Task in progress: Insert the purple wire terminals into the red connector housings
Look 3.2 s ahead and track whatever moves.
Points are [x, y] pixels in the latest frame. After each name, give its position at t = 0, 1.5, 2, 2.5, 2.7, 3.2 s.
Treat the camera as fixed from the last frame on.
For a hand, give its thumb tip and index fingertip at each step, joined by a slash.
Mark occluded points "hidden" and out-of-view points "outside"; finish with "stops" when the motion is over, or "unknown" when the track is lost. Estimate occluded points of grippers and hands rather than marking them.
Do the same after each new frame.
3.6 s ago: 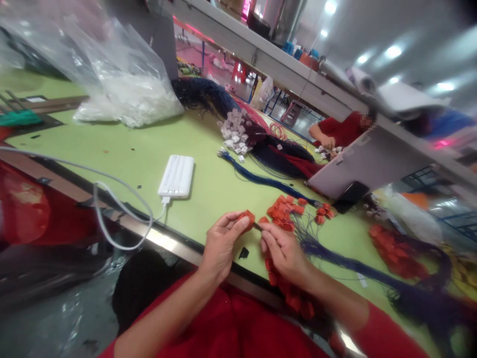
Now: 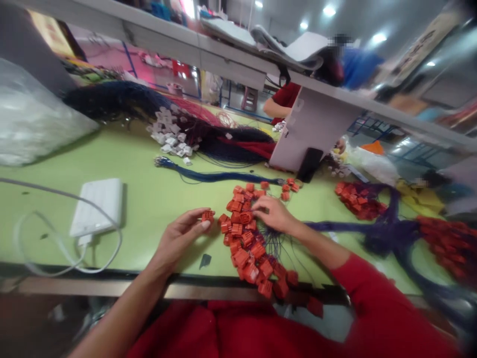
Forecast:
red connector housing: [208, 216] [239, 217] [243, 217] [251, 216] hidden hidden
purple wire bundle with red connectors: [264, 239] [264, 239] [264, 239] [264, 239] [264, 239] [276, 232]
left hand: [213, 223]/[210, 211] [241, 219]/[245, 207] [243, 220]/[249, 208] [251, 219]/[259, 209] [241, 215]/[244, 206] [297, 229]/[295, 211]
right hand: [254, 212]/[252, 213] [261, 222]/[262, 227] [261, 220]/[262, 225] [260, 217]/[260, 222] [282, 214]/[276, 209] [312, 227]/[309, 225]

